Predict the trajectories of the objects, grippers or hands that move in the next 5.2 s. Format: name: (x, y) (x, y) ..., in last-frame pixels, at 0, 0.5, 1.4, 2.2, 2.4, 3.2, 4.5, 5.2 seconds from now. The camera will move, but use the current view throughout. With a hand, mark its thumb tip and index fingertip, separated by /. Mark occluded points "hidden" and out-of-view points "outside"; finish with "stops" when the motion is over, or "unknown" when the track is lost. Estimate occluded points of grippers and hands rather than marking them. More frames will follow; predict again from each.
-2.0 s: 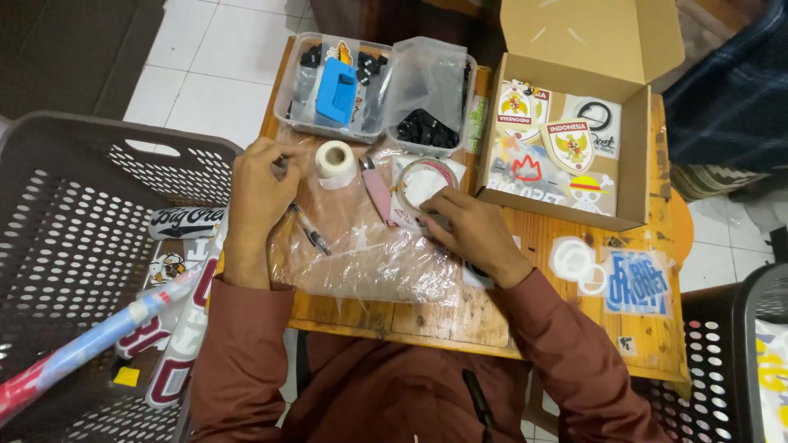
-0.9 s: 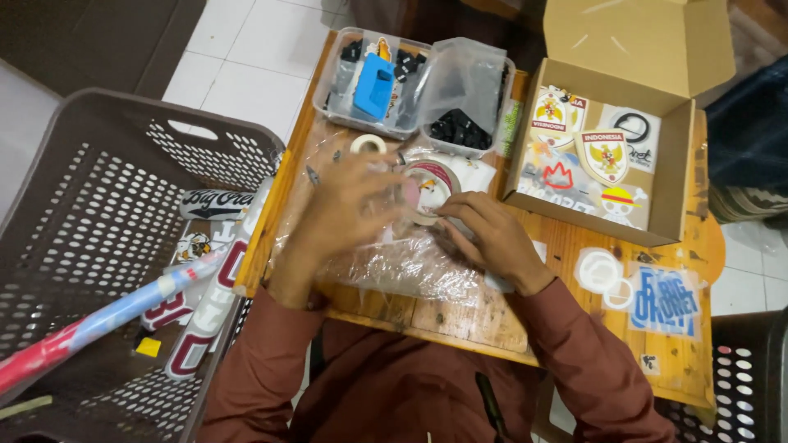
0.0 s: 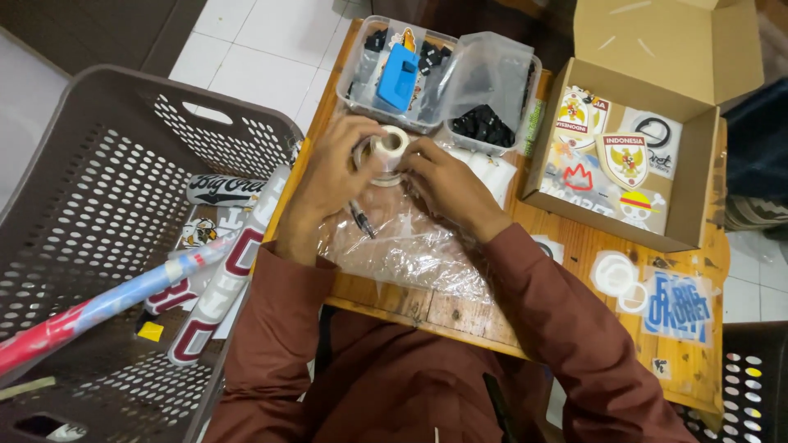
clear tape roll with red-printed core: (379, 160) (392, 153) (401, 150) stops
pink thread snips: (426, 181) (426, 178) (500, 160) (522, 239) (510, 232) (512, 230) hidden hidden
bunch of white transfer stickers: (480, 176) (480, 176) (480, 176) (480, 176) (480, 176) (480, 176) (487, 204) (493, 184)
left hand: (382, 163)/(386, 134) (396, 184)/(393, 160) (440, 202)/(444, 188) (471, 196)/(458, 157) (477, 202)/(459, 160) (413, 131)/(411, 125) (466, 201)/(461, 173) (462, 155)/(469, 141)
right hand: (406, 177)/(406, 170) (420, 196)/(434, 178) (520, 151)/(508, 130) (532, 260)/(528, 232) (524, 255)/(518, 225) (512, 150)/(507, 145) (490, 199)/(494, 178) (510, 200)/(509, 188)

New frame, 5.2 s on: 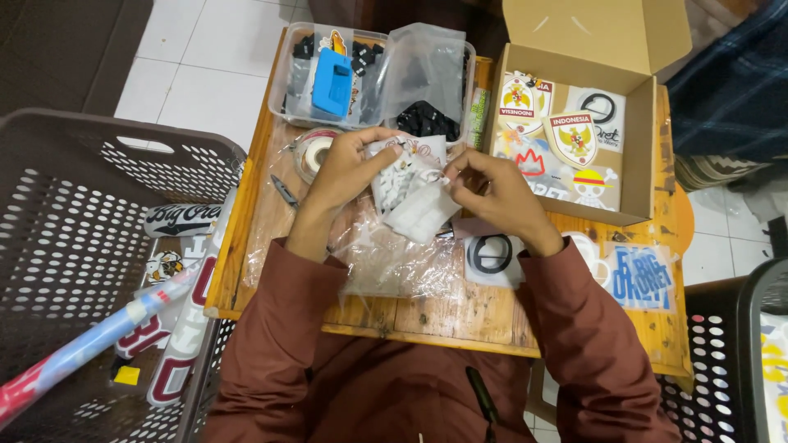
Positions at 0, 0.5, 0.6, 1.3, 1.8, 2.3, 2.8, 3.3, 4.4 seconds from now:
bunch of white transfer stickers: (412, 185) (411, 179) (412, 176) (407, 155) (402, 146) (414, 170) (413, 176) (402, 162) (396, 162)
left hand: (397, 154)/(403, 138) (408, 152)/(409, 136) (404, 146)/(403, 130) (378, 120)/(375, 105) (382, 140)/(362, 83) (399, 147)/(410, 134) (403, 159)/(402, 140) (385, 138)/(384, 121) (391, 152)/(394, 121)
right hand: (454, 192)/(451, 180) (433, 188)/(431, 182) (432, 191)/(430, 186) (439, 192)/(457, 126) (442, 188)/(445, 161) (436, 187)/(439, 164) (441, 175)/(444, 151) (438, 201)/(439, 152) (454, 208)/(444, 193)

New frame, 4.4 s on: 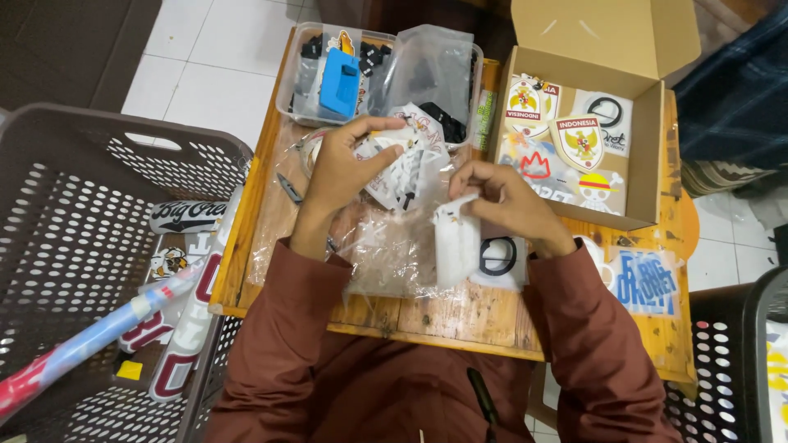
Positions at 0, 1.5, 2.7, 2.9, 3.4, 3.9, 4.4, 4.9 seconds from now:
bunch of white transfer stickers: (404, 162) (432, 168) (418, 158) (416, 173) (413, 186) (409, 192) stops
left hand: (399, 152)/(402, 122) (421, 166)/(420, 136) (410, 160)/(402, 128) (405, 168)/(400, 135) (398, 182)/(413, 168) (403, 178)/(407, 156) (411, 168)/(413, 152) (412, 150)/(416, 145)
right hand: (460, 210)/(451, 195) (462, 160)/(471, 143) (451, 171)/(469, 124) (531, 127)/(525, 108) (528, 103)/(550, 91) (516, 105)/(545, 87) (520, 107)/(541, 89) (547, 85)/(546, 83)

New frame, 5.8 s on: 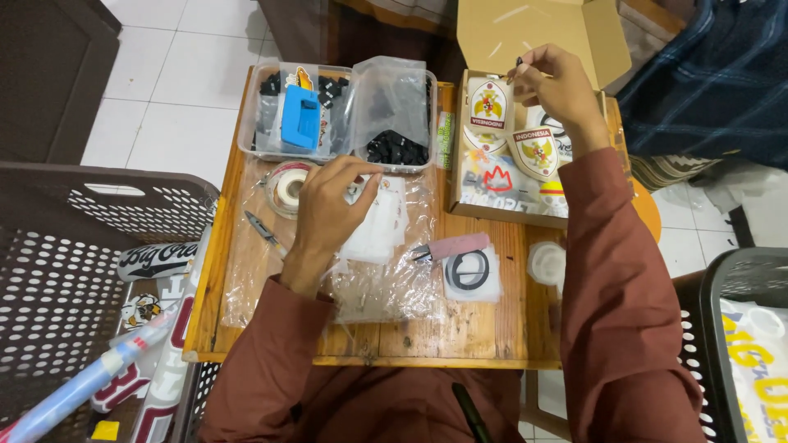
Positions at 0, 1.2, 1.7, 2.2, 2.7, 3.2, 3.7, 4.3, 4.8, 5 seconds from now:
bunch of white transfer stickers: (376, 221) (376, 221) (376, 221) (376, 221) (368, 226) (365, 186) (362, 172) (367, 215) (372, 213) (371, 206)
small clipped Indonesia shield patches: (489, 106) (414, 176) (405, 185) (436, 171) (441, 184) (418, 194) (378, 193) (381, 223) (373, 221) (374, 219)
left hand: (377, 179)/(378, 172) (416, 163)/(414, 153) (387, 148)/(390, 142) (374, 183)/(376, 174) (369, 225)/(352, 176) (365, 192)/(355, 175) (361, 192)/(353, 165) (357, 232)/(341, 201) (367, 228)/(353, 198) (368, 228)/(355, 199)
right hand: (521, 70)/(523, 67) (428, 148)/(425, 143) (422, 179)/(417, 169) (454, 164)/(457, 152) (455, 173)/(457, 166) (427, 184)/(425, 176) (390, 181)/(387, 159) (402, 227)/(390, 190) (403, 221)/(395, 191) (399, 215)/(395, 187)

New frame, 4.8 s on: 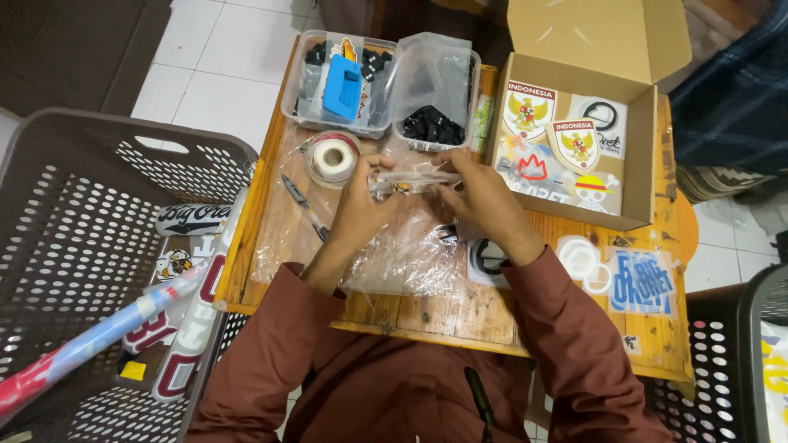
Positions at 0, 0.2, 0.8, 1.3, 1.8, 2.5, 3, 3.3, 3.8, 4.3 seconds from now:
stack of large Indonesia shield patches: (575, 144) (575, 144) (575, 144) (575, 144) (576, 143) (580, 143) (589, 145) (641, 120) (583, 123) (550, 100)
left hand: (403, 196)/(392, 164) (404, 196)/(394, 165) (396, 190)/(391, 166) (394, 194)/(383, 154) (391, 189)/(387, 147) (390, 189)/(384, 147) (391, 191)/(376, 143) (396, 192)/(380, 144) (578, 128)/(581, 107) (536, 100)/(541, 80)
right hand: (439, 192)/(435, 161) (436, 186)/(435, 157) (432, 189)/(440, 176) (465, 162)/(475, 122) (581, 155)/(566, 119) (586, 160)/(573, 120) (593, 161)/(597, 140) (642, 148)/(637, 113) (574, 150)/(583, 117) (567, 109)/(570, 86)

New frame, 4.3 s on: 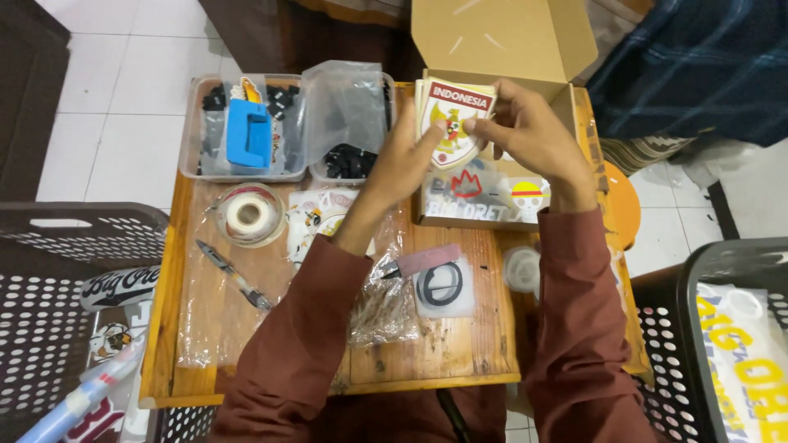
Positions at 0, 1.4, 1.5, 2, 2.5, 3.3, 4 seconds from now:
stack of large Indonesia shield patches: (453, 124) (450, 115) (448, 123) (462, 117) (494, 87) (461, 137) (463, 142)
left hand: (438, 127)/(441, 104) (437, 127)/(421, 59) (435, 119)/(417, 48) (432, 108)/(423, 55) (279, 146)/(268, 119) (386, 241)/(400, 243) (368, 238)/(378, 241)
right hand: (472, 131)/(471, 106) (470, 123)/(464, 101) (469, 130)/(462, 106) (482, 123)/(474, 102) (509, 97)/(509, 83) (459, 128)/(468, 138) (450, 130)/(480, 121)

